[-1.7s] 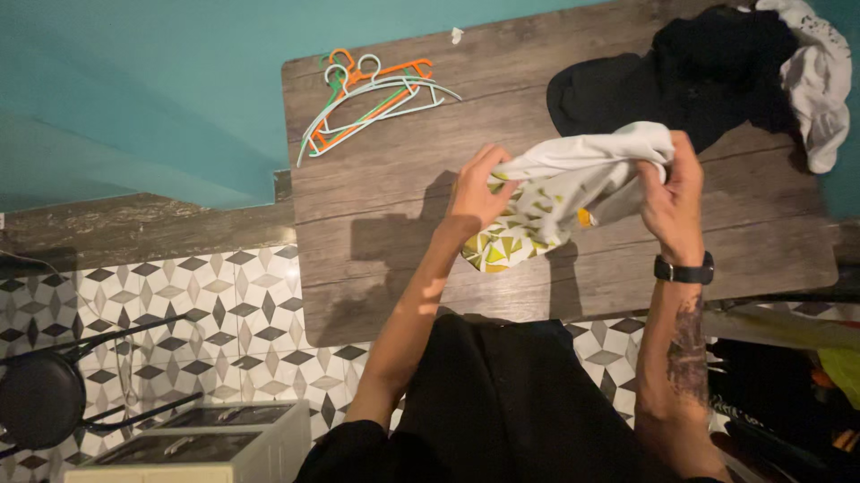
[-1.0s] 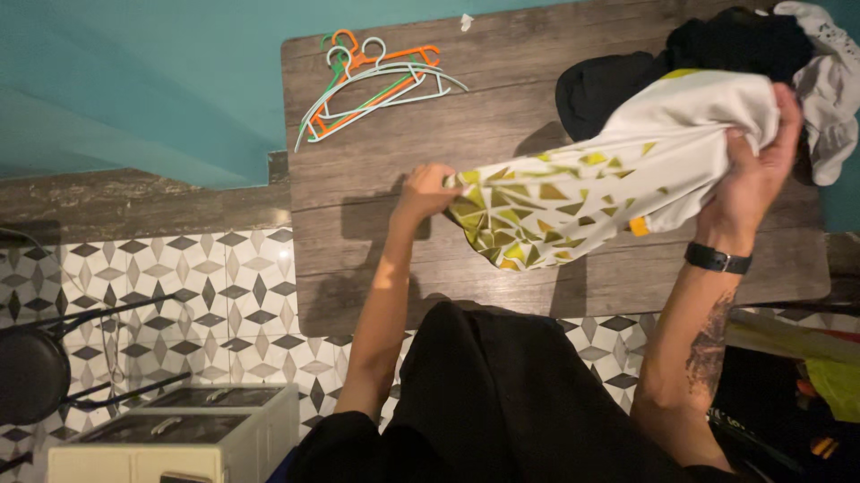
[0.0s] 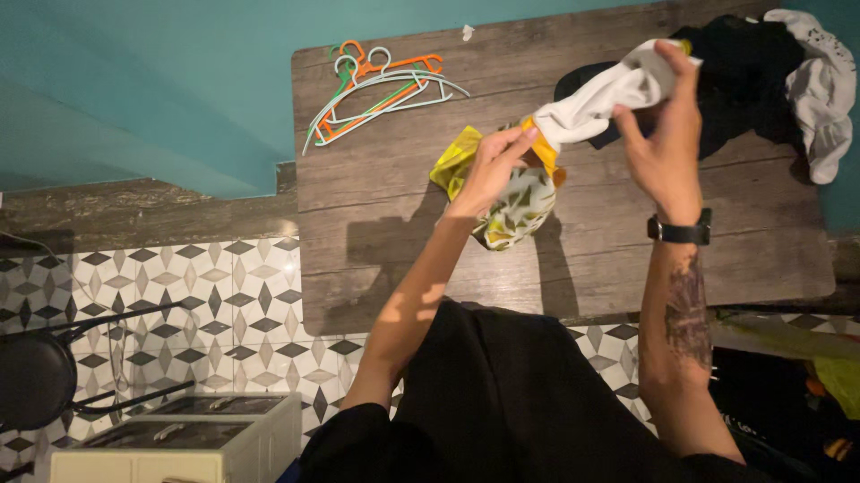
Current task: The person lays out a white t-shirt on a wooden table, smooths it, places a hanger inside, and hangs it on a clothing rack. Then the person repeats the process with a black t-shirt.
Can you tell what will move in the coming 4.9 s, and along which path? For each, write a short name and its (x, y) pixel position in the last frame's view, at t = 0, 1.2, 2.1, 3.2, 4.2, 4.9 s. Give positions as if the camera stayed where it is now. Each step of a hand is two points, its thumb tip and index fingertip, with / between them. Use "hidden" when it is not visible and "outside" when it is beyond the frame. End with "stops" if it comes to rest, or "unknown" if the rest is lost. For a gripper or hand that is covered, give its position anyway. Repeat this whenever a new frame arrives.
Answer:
white t-shirt with yellow trim: (537, 154) (559, 188) (593, 193) (528, 228) (546, 251) (524, 194)
left hand: (532, 133)/(541, 144) (501, 126)/(504, 79) (471, 108)/(486, 109) (530, 148)/(542, 138) (455, 208)/(455, 194) (459, 130)/(447, 101)
right hand: (614, 111)/(658, 55) (634, 193)/(641, 143) (766, 139)/(736, 153) (574, 167)/(568, 162) (657, 235)/(655, 234) (630, 137)/(640, 129)

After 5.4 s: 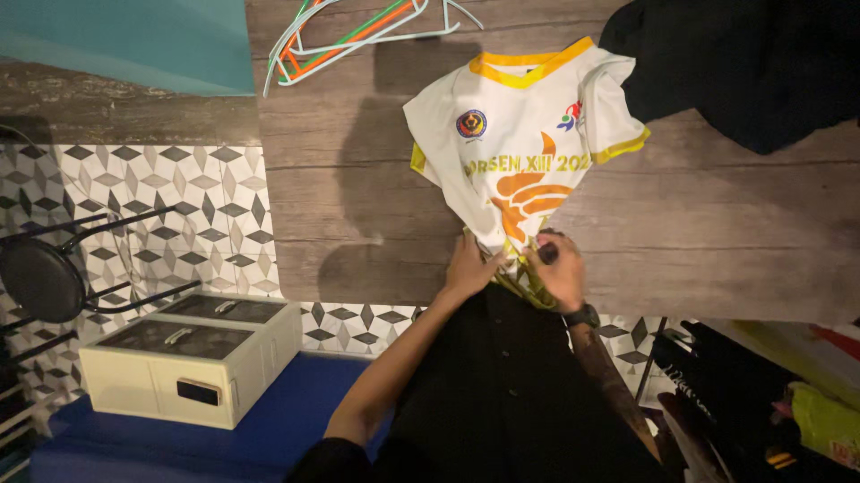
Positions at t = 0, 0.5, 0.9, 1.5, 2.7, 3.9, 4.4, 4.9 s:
white t-shirt with yellow trim: (521, 168) (506, 181) (503, 197) (502, 204) (539, 227) (544, 204) (548, 200) (550, 199)
left hand: (503, 255)/(477, 227) (479, 235)/(483, 234) (444, 236)/(438, 227) (445, 256)/(438, 254) (450, 305)/(429, 300) (427, 231)/(410, 220) (451, 169)/(445, 166) (454, 175)/(421, 152)
right hand: (527, 250)/(542, 240) (501, 255)/(501, 247) (544, 265)/(543, 256) (573, 312)/(606, 293) (707, 339)/(741, 335) (621, 239)/(658, 212) (592, 207)/(632, 179) (596, 208)/(639, 182)

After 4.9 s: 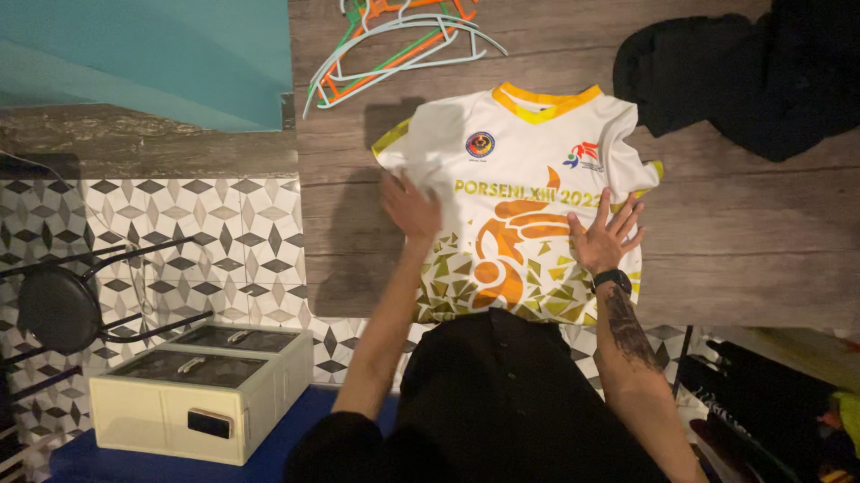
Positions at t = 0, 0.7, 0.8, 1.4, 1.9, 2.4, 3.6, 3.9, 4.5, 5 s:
white t-shirt with yellow trim: (524, 208) (523, 212) (525, 209) (525, 201) (539, 199) (537, 193) (546, 189) (534, 194) (542, 192) (553, 204)
left hand: (431, 188)/(398, 167) (483, 238)/(466, 210) (483, 237)/(467, 207) (483, 229)/(465, 200) (492, 224)/(471, 195) (417, 121)/(404, 99) (468, 138)/(450, 102) (469, 130)/(436, 104) (487, 145)/(470, 106) (504, 140)/(482, 95)
right hand: (569, 216)/(608, 190) (664, 194)/(671, 189) (693, 190)/(708, 186) (671, 198)/(700, 180) (694, 160)/(733, 141) (553, 204)/(589, 175) (569, 196)/(602, 168) (625, 156)/(660, 135) (643, 112)/(679, 76) outside

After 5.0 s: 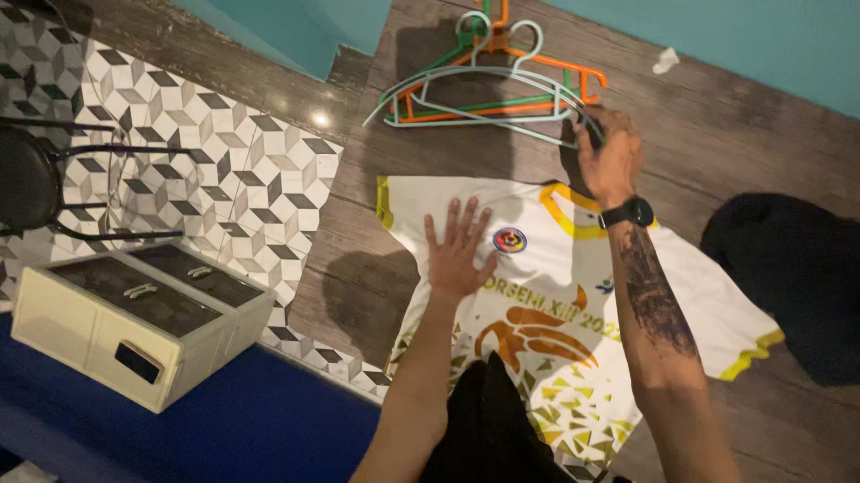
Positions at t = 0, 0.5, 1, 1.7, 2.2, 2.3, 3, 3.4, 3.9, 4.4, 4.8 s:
white t-shirt with yellow trim: (537, 315) (537, 315) (537, 315) (537, 315) (537, 315) (537, 315) (526, 310) (518, 317) (524, 310) (530, 316) (527, 332)
light blue plastic hanger: (476, 94) (474, 90) (555, 191) (497, 351) (571, 407) (587, 408) (665, 379) (690, 372) (692, 263) (619, 248) (595, 273)
left hand: (495, 255)/(486, 207) (496, 252)/(487, 206) (492, 254)/(482, 213) (499, 353)/(506, 335) (554, 403)/(563, 392) (568, 403)/(575, 391) (565, 272)/(560, 239) (565, 267)/(571, 243) (598, 291)/(593, 258) (611, 304)/(616, 272) (610, 317)/(618, 287)
right hand: (581, 129)/(588, 111) (578, 93)/(575, 79) (626, 259)/(626, 243) (557, 409)/(562, 385) (608, 405)/(605, 391) (619, 402)/(617, 385) (699, 367)/(701, 357) (711, 364)/(718, 357) (734, 266)/(740, 256) (661, 229)/(668, 221) (620, 254)/(629, 244)

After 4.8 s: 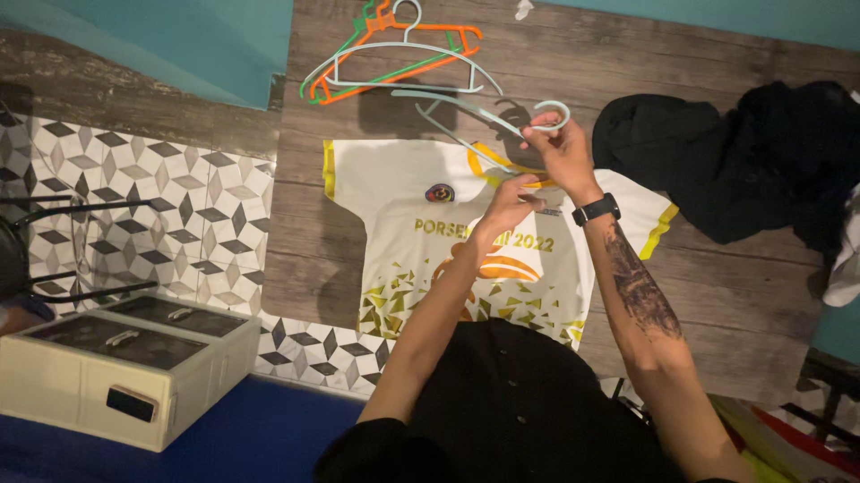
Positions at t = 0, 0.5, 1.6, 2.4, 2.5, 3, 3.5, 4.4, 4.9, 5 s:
white t-shirt with yellow trim: (478, 247) (468, 285) (461, 306) (460, 315) (458, 313) (469, 311) (477, 305) (579, 310) (696, 379) (697, 383)
light blue plastic hanger: (500, 141) (473, 202) (475, 227) (480, 237) (479, 234) (494, 231) (499, 234) (662, 277) (812, 440) (821, 454)
left hand: (542, 205)/(544, 178) (519, 233)/(519, 227) (435, 243)/(427, 236) (408, 245)/(410, 238) (408, 244)/(409, 234) (432, 252)/(418, 232) (432, 247)/(434, 237) (573, 256)/(568, 240) (632, 287)/(624, 276) (621, 283)/(615, 272)
right hand: (527, 132)/(533, 122) (492, 195)/(491, 184) (489, 219)/(492, 219) (506, 238)/(508, 234) (503, 237)/(506, 233) (507, 225)/(513, 218) (512, 226)/(518, 216) (710, 295)/(718, 289) outside outside

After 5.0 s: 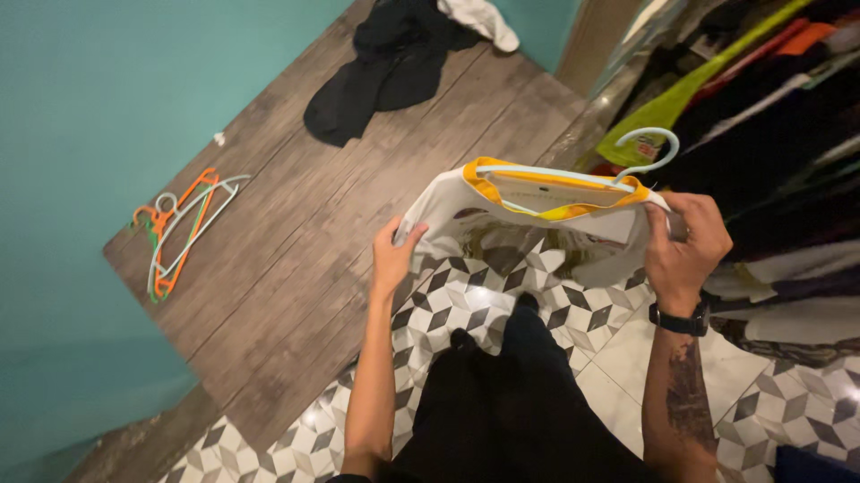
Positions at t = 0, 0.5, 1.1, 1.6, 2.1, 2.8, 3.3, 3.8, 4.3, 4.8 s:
white t-shirt with yellow trim: (531, 231) (587, 251) (630, 240) (632, 242) (616, 250) (567, 244) (528, 218) (554, 276) (593, 295) (611, 306)
light blue plastic hanger: (589, 192) (693, 212) (653, 219) (642, 209) (642, 209) (563, 206) (534, 175) (581, 244) (633, 262) (637, 285)
left hand: (424, 227)/(418, 225) (389, 257)/(385, 251) (572, 197)/(573, 160) (553, 205)/(540, 196) (566, 203)/(542, 203) (462, 197)/(451, 202) (411, 175)/(401, 180) (496, 235)/(476, 222) (544, 234)/(519, 217) (565, 236)/(558, 234)
right hand: (653, 204)/(661, 200) (755, 245)/(767, 249) (719, 246)/(731, 241) (709, 217)/(720, 210) (697, 209)/(706, 200) (664, 233)/(681, 218) (728, 227)/(742, 219) (658, 250)/(657, 235) (710, 292)/(717, 282) (688, 327)/(699, 318)

